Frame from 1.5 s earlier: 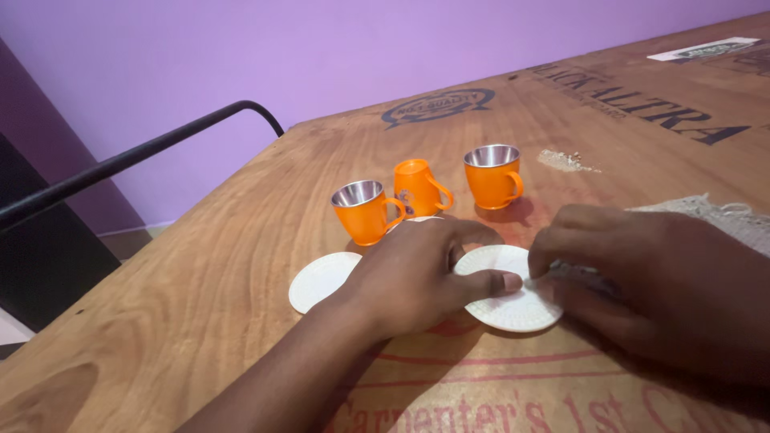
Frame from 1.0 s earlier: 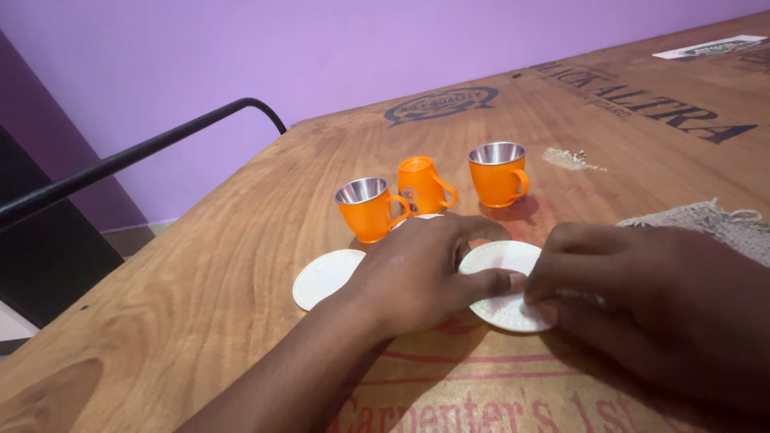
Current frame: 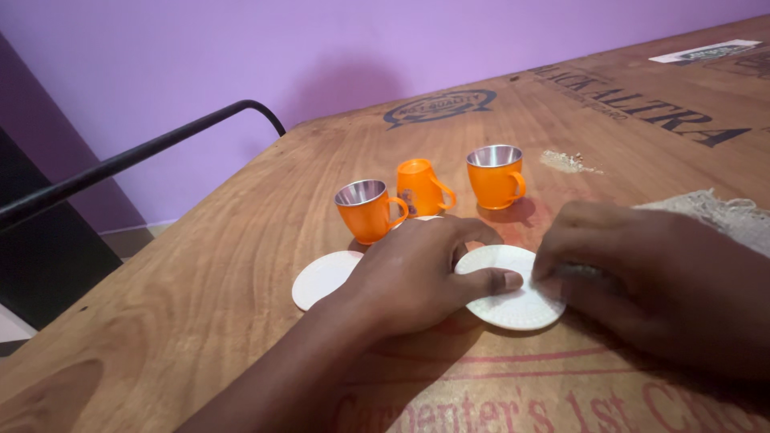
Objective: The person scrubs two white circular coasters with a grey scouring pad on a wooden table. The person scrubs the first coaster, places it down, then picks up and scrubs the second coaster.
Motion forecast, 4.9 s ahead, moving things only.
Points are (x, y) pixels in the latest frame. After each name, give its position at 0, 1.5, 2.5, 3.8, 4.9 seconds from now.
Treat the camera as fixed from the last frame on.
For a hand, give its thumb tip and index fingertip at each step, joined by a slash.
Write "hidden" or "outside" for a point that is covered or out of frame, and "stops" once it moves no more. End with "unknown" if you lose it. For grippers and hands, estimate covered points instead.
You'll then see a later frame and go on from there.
grey frayed scouring cloth: (719, 215) (707, 225) (728, 216) (735, 218) (717, 224)
left hand: (509, 289)/(493, 258) (510, 290)/(487, 263) (511, 282)/(504, 246) (510, 274)/(506, 240) (506, 275)/(508, 237)
right hand: (556, 298)/(547, 279) (551, 323)/(544, 310) (554, 281)/(548, 260) (560, 293)/(550, 270) (554, 310)/(546, 291)

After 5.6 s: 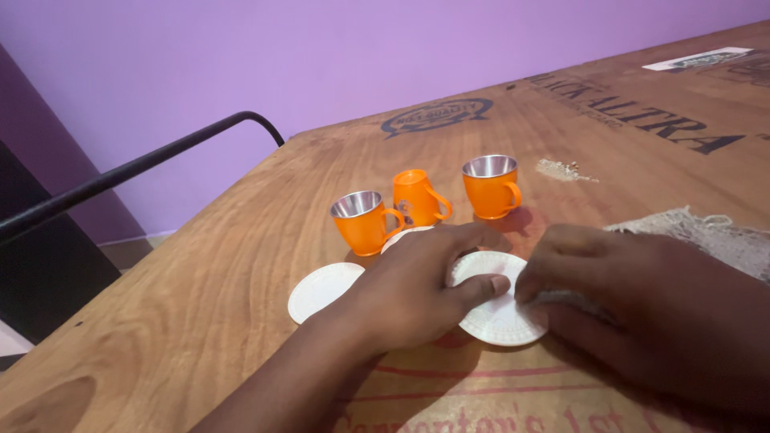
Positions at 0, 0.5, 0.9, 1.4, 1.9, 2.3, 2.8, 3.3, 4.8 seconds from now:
grey frayed scouring cloth: (704, 232) (703, 235) (698, 235) (722, 230) (713, 230) (715, 224) (697, 235) (711, 228) (707, 232)
left hand: (503, 286)/(503, 248) (506, 292)/(497, 244) (503, 299)/(489, 261) (508, 296)/(494, 263) (505, 297)/(499, 257) (504, 298)/(494, 228) (506, 301)/(499, 255) (508, 306)/(496, 249) (503, 295)/(479, 249)
right hand: (549, 326)/(533, 302) (550, 323)/(527, 300) (547, 331)/(531, 316) (550, 291)/(536, 269) (548, 306)/(531, 283) (549, 305)/(535, 287) (549, 336)/(522, 311) (553, 313)/(534, 289) (549, 333)/(534, 303)

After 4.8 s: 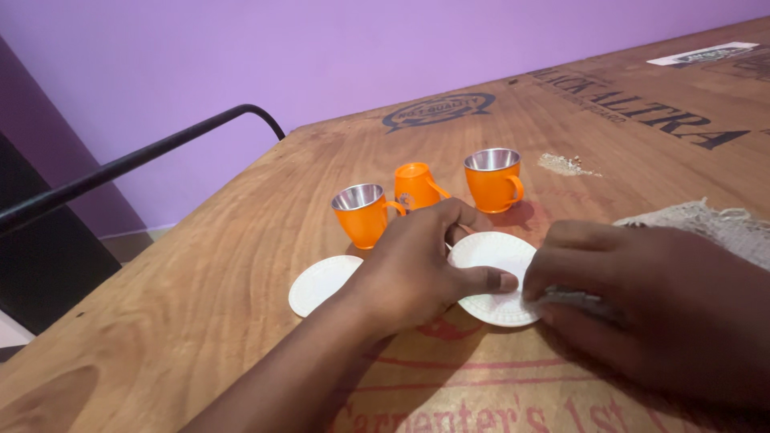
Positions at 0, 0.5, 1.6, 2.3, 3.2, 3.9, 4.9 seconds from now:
grey frayed scouring cloth: (710, 226) (715, 226) (720, 221) (739, 220) (735, 234) (731, 225) (740, 222)
left hand: (505, 288)/(481, 243) (503, 276)/(492, 235) (504, 294)/(479, 251) (508, 286)/(487, 241) (508, 284)/(484, 234) (509, 280)/(499, 222) (508, 284)/(509, 220)
right hand: (550, 325)/(536, 296) (545, 312)/(536, 282) (547, 305)/(539, 281) (556, 281)/(547, 262) (549, 321)/(545, 305) (550, 319)/(536, 294) (558, 291)/(550, 267)

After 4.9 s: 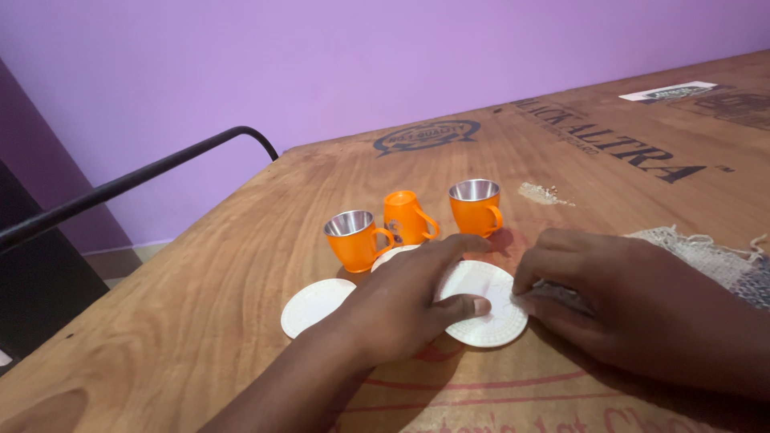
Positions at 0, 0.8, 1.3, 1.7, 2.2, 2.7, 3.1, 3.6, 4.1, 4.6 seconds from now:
white round coaster: (481, 303) (479, 303) (482, 296) (479, 301) (483, 287) (485, 290) (476, 312) (473, 324) (479, 333) (483, 341)
grey frayed scouring cloth: (691, 254) (680, 255) (681, 253) (664, 260) (677, 255) (692, 250) (675, 260) (662, 265) (665, 257) (662, 254)
left hand: (486, 310)/(488, 248) (485, 311)/(478, 264) (482, 314)/(485, 256) (481, 321)/(474, 263) (491, 296)/(474, 239) (472, 272)/(475, 250) (455, 273)/(467, 267) (458, 273)/(453, 283) (469, 280)/(466, 286) (472, 292)/(428, 318)
right hand: (533, 316)/(526, 292) (534, 331)/(524, 311) (534, 317)/(523, 303) (530, 348)/(511, 332) (523, 331)/(517, 310) (541, 308)/(527, 289) (527, 333)/(515, 317) (521, 359)/(507, 339) (523, 339)/(509, 329) (523, 339)/(517, 322)

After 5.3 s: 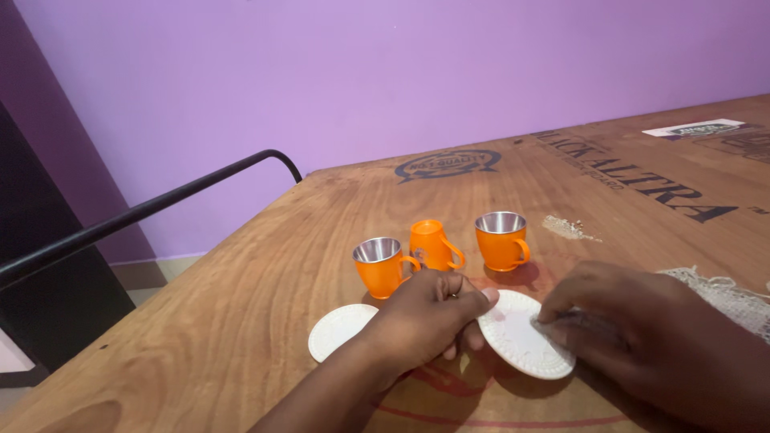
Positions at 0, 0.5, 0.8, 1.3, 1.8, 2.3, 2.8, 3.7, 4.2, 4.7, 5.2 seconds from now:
white round coaster: (525, 333) (514, 353) (535, 365) (529, 357) (524, 359) (519, 362) (523, 362) (523, 365) (519, 341) (522, 346) (525, 343)
grey frayed scouring cloth: (719, 297) (692, 302) (705, 307) (715, 316) (727, 330) (730, 336) (749, 349) (709, 332) (756, 320) (758, 325) outside
left hand: (494, 294)/(480, 322) (486, 289)/(459, 331) (505, 301)/(476, 347) (499, 298)/(477, 344) (499, 302)/(476, 343) (499, 303)/(474, 345) (498, 305)/(466, 347) (495, 308)/(471, 347) (488, 291)/(471, 327) (500, 300)/(485, 324) (501, 292)/(487, 319)
right hand: (564, 343)/(551, 319) (551, 382)/(540, 361) (549, 363)/(538, 342) (549, 367)/(531, 343) (551, 372)/(529, 349) (562, 400)/(545, 374) (564, 381)/(549, 361) (539, 363)/(520, 341) (565, 368)/(540, 355) (559, 369)/(538, 360) (566, 380)/(547, 366)

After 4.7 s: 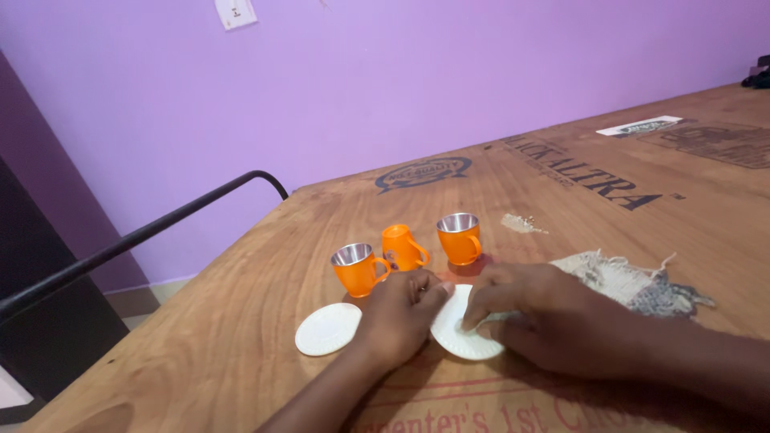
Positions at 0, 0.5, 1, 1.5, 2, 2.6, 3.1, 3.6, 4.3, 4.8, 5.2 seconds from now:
white round coaster: (467, 322) (467, 318) (467, 319) (465, 318) (467, 317) (464, 320) (464, 321) (464, 320) (461, 312) (456, 325) (466, 288)
grey frayed scouring cloth: (620, 283) (624, 290) (621, 289) (620, 286) (616, 285) (598, 276) (598, 276) (608, 280) (618, 289) (619, 283) (646, 287)
left hand: (447, 286)/(438, 308) (445, 278)/(437, 303) (444, 280)/(438, 298) (444, 278)/(438, 297) (443, 277)/(436, 294) (442, 281)/(438, 301) (441, 282)/(437, 298) (442, 279)/(439, 296) (437, 273)/(438, 296) (427, 277)/(445, 295) (405, 249)/(443, 296)
right hand: (488, 334)/(473, 329) (491, 340)/(476, 331) (491, 341)/(479, 326) (495, 321)/(481, 307) (488, 317)/(470, 302) (496, 327)/(484, 311) (494, 335)/(486, 323) (497, 336)/(485, 324) (504, 330)/(495, 317) (498, 334)/(494, 304) (496, 290)/(500, 289)

